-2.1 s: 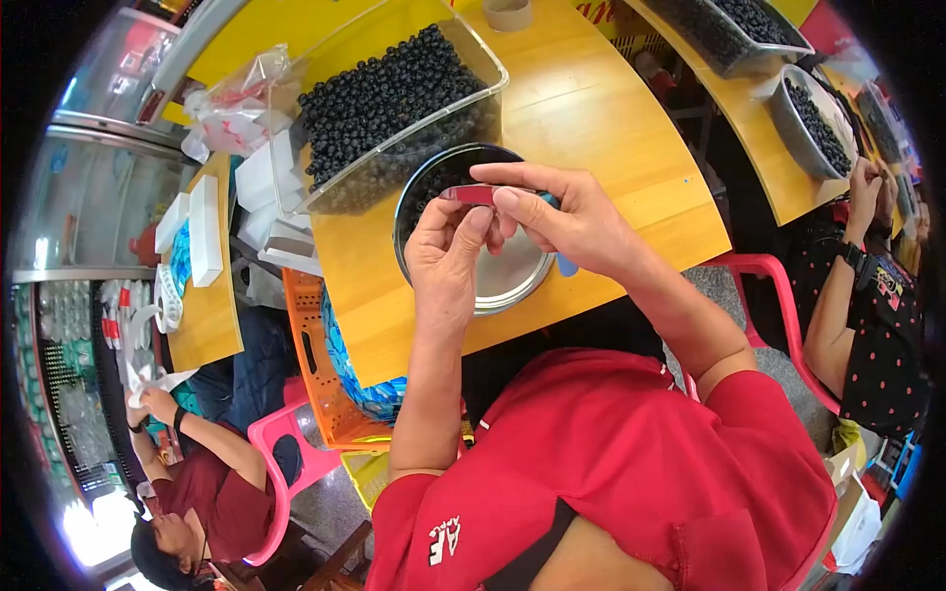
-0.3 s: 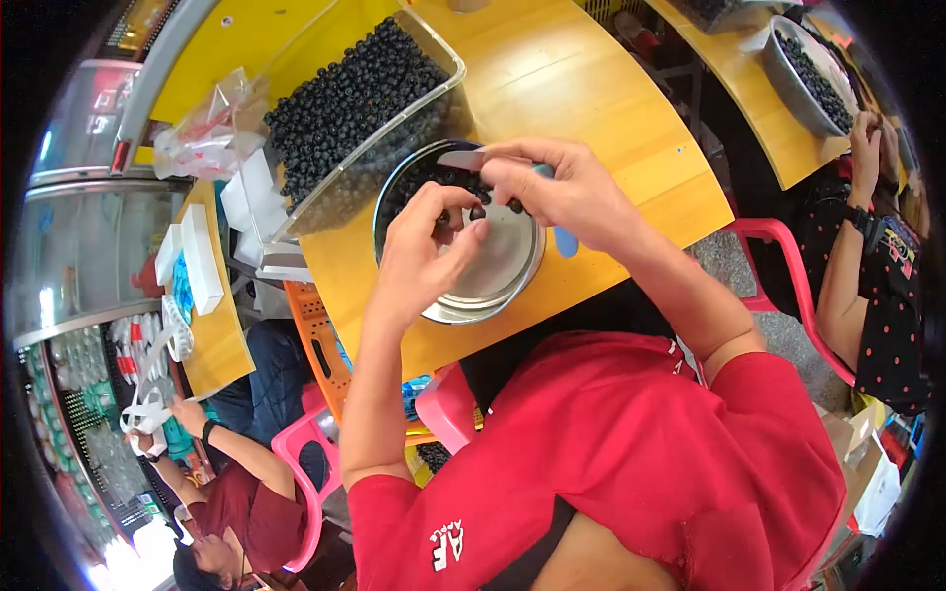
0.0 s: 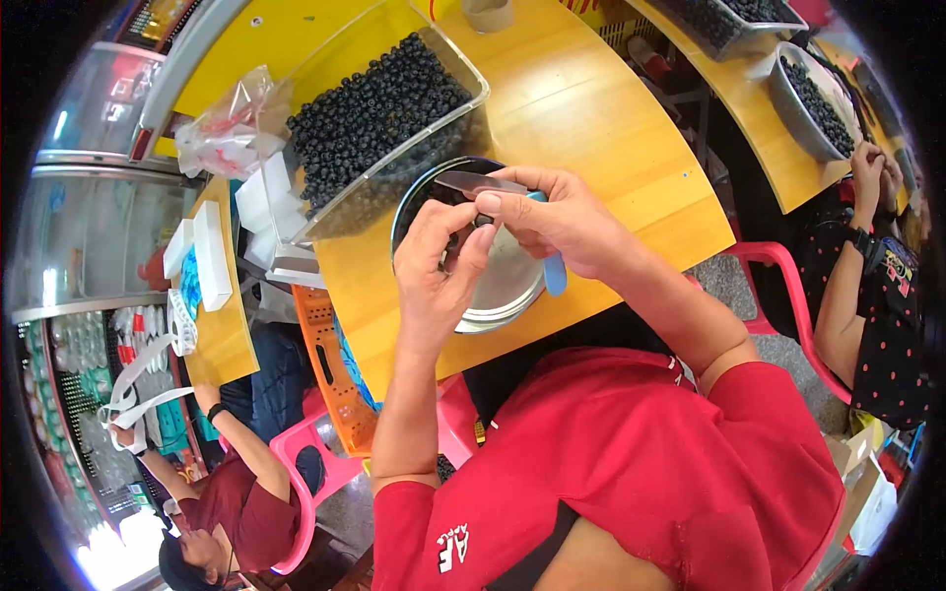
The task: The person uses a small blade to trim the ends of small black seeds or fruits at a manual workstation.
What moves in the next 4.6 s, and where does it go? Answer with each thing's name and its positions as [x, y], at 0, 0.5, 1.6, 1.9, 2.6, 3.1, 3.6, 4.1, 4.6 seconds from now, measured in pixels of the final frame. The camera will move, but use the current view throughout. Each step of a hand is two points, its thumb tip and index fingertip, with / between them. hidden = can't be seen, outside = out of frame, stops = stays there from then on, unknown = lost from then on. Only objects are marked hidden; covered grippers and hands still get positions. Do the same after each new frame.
small knife with blue handle: [528, 195] [510, 206] [508, 197] [510, 199] [512, 217] [504, 217] [507, 212] stops
handful of small black seeds: [470, 226] [443, 250] [451, 234] [450, 223] [451, 238] [444, 231] [456, 231] [448, 228] [443, 225]
left hand: [490, 232]/[483, 211] [468, 233]/[462, 223] [460, 235]/[460, 215] [448, 234]/[451, 213] [455, 248]/[449, 234] [439, 238]/[439, 210] [452, 239]/[451, 215] [443, 238]/[441, 214] [434, 236]/[441, 209]
right hand: [488, 198]/[471, 194] [467, 211]/[458, 201] [460, 213]/[456, 190] [467, 202]/[451, 195] [473, 218]/[456, 228] [467, 211]/[440, 212] [466, 208]/[440, 207] [467, 206]/[447, 214] [467, 205]/[448, 212]

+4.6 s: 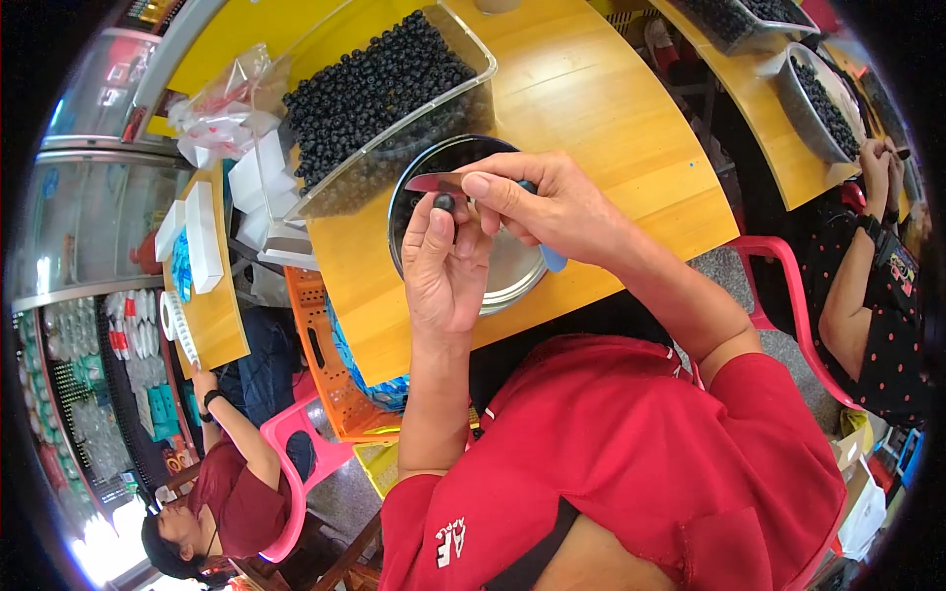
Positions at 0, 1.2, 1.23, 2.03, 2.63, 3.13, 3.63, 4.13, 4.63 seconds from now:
small knife with blue handle: [513, 186] [509, 172] [509, 172] [511, 180] [549, 165] [525, 219] [587, 167] [531, 174] [537, 167]
round steel bowl: [470, 225] [470, 225] [470, 225] [470, 225] [470, 225] [460, 228] [493, 226] stops
handful of small black seeds: [443, 202] [462, 205] [462, 205] [457, 212] hidden hidden [476, 212] [476, 203] [463, 190]
left hand: [434, 214]/[442, 186] [458, 215]/[462, 188] [461, 217]/[461, 188] [449, 219]/[456, 197] [453, 224]/[427, 223] [454, 228]/[436, 223] [464, 221]/[482, 200] [470, 212]/[481, 187] [458, 199]/[463, 176]
right hand: [471, 182]/[449, 189] [460, 180]/[449, 173] [460, 180]/[449, 173] [468, 187]/[456, 191] [511, 158]/[491, 169] [489, 225]/[488, 238] [547, 173]/[542, 187] [487, 185]/[474, 185] [503, 159]/[479, 162]

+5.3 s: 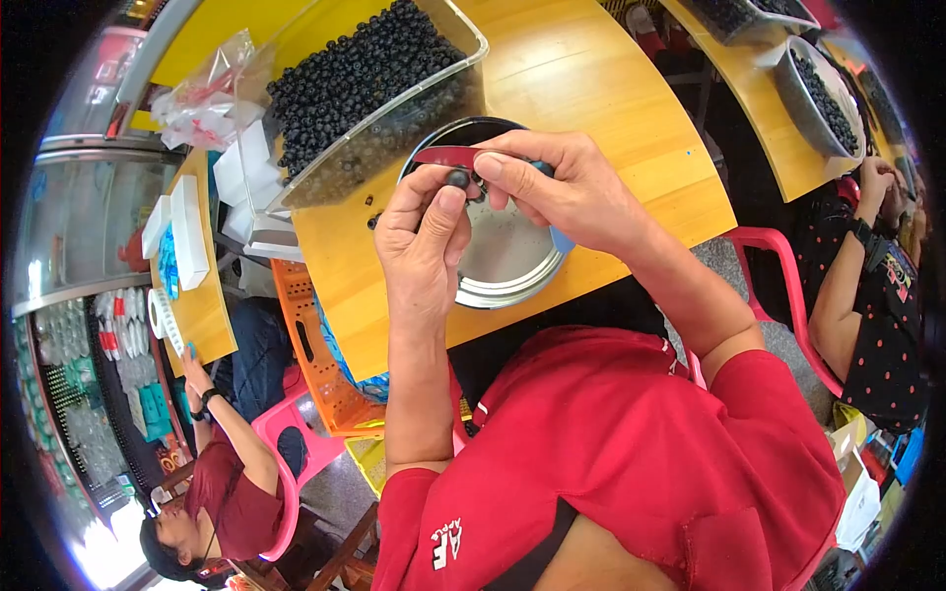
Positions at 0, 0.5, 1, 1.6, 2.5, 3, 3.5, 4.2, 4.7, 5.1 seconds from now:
small knife with blue handle: [523, 165] [526, 163] [526, 166] [558, 135] [582, 134] [553, 143] [549, 143] [552, 148] [547, 149] [575, 132]
handful of small black seeds: [457, 179] [457, 174] [454, 177] [429, 220] [469, 195] [449, 202] [456, 200] [480, 172] [474, 177] [472, 190]
left hand: [448, 190]/[452, 168] [449, 188]/[452, 161] [447, 188]/[453, 161] [406, 182]/[444, 169] [519, 190]/[505, 164] [501, 179]/[484, 149] [498, 180]/[482, 156] [480, 182]/[481, 157] [464, 188]/[480, 166] [482, 196]/[466, 195]
right hand: [487, 161]/[458, 155] [492, 150]/[468, 167] [490, 154]/[458, 150] [535, 113]/[505, 127] [548, 119]/[526, 128] [513, 136]/[488, 147] [502, 146]/[484, 134] [504, 150]/[488, 135] [504, 159]/[481, 150] [535, 125]/[512, 125]

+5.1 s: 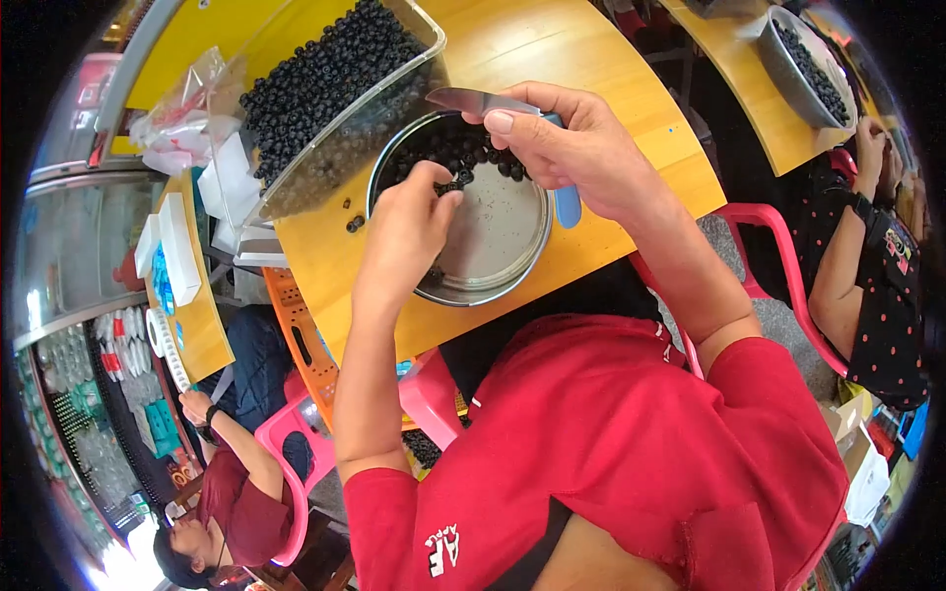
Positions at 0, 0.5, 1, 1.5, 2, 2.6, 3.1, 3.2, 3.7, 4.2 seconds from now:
small knife with blue handle: [541, 118] [541, 123] [524, 130] [521, 131] [537, 117] [563, 103] [533, 126] [530, 130] [523, 143] [517, 149]
handful of small black seeds: [446, 186] [440, 139] [442, 141] [446, 160] [405, 198] [421, 185] [436, 172] [440, 165] [432, 180] [424, 205]
left hand: [456, 191]/[441, 191] [443, 152]/[453, 130] [435, 156]/[438, 123] [459, 169]/[449, 135] [383, 155]/[405, 140] [480, 189]/[467, 171] [453, 170]/[456, 135] [442, 171]/[448, 135] [446, 173]/[448, 138] [458, 184]/[434, 132]
right hand: [496, 115]/[476, 117] [495, 120]/[477, 125] [469, 128]/[462, 117] [464, 133]/[472, 132] [487, 119]/[479, 115] [519, 100]/[502, 95] [483, 136]/[477, 123] [479, 140]/[472, 124] [471, 158]/[463, 133] [476, 154]/[463, 139]

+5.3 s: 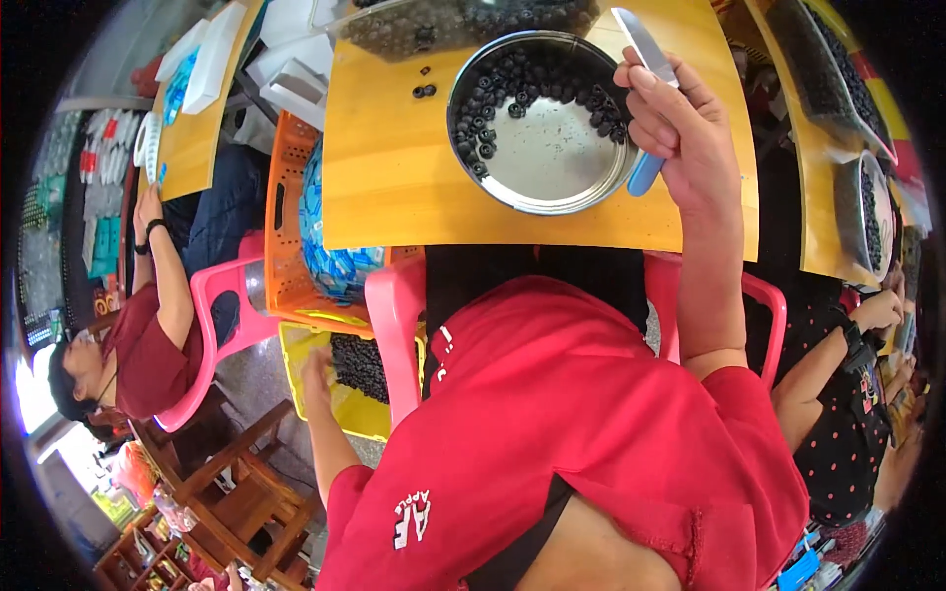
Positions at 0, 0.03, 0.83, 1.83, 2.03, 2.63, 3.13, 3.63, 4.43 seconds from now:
small knife with blue handle: [667, 92] [668, 90] [720, 109] [639, 96] [635, 99] [655, 96] [699, 99] [676, 99] [647, 92]
handful of small black seeds: hidden hidden hidden [574, 85] [569, 85] [578, 80] [590, 89] [601, 97] [574, 84]
left hand: [308, 344]/[320, 342] [312, 344]/[321, 344] [582, 132]/[590, 116] [577, 106]/[581, 76] [573, 101]/[575, 75] [573, 88]/[584, 76] [589, 131]/[579, 121] [602, 95]/[607, 91] [569, 90]/[580, 70]
right hand: [648, 76]/[627, 53] [649, 76]/[628, 53] [719, 102]/[689, 75] [604, 71]/[588, 68] [599, 69]/[585, 65] [623, 69]/[601, 65] [680, 69]/[652, 66] [651, 71]/[627, 69] [612, 67]/[590, 66]

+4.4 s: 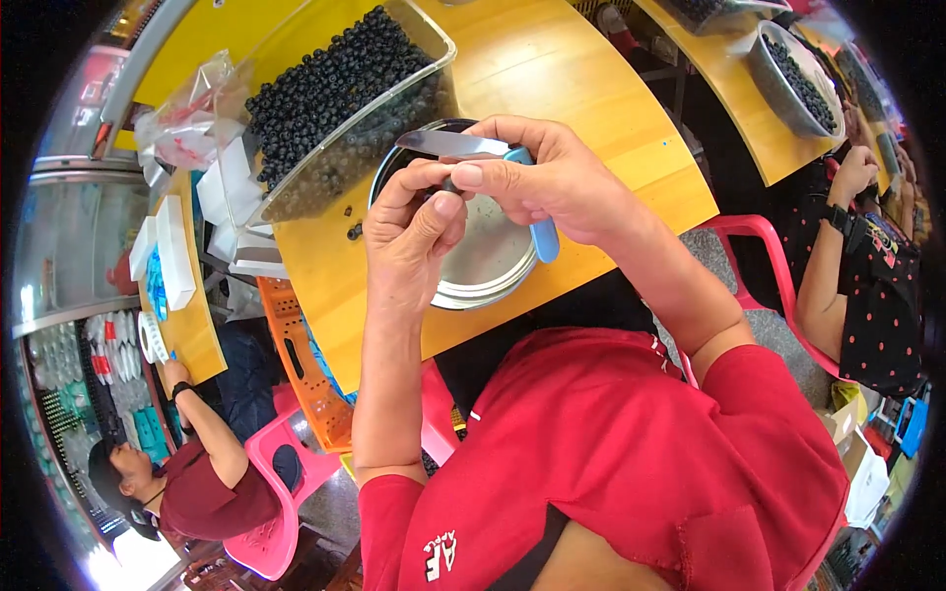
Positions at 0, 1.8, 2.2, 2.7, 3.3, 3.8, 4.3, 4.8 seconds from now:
small knife with blue handle: [511, 154] [571, 115] [556, 132] [521, 147] [519, 149] [505, 169] [574, 119] [558, 142]
handful of small black seeds: [449, 186] hidden [461, 187] [433, 200] [423, 191] [417, 209] [474, 184] [463, 189]
left hand: [447, 196]/[448, 170] [518, 201]/[521, 185] [501, 186]/[489, 166] [470, 189]/[457, 161] [454, 188]/[444, 165] [438, 206]/[434, 183] [478, 185]/[466, 180] [460, 166]/[483, 159]
right hand: [466, 158]/[454, 160] [546, 103]/[514, 109] [515, 129]/[495, 118] [480, 148]/[455, 149] [469, 151]/[448, 147] [453, 176]/[436, 162] [542, 112]/[510, 106] [511, 144]/[492, 133]

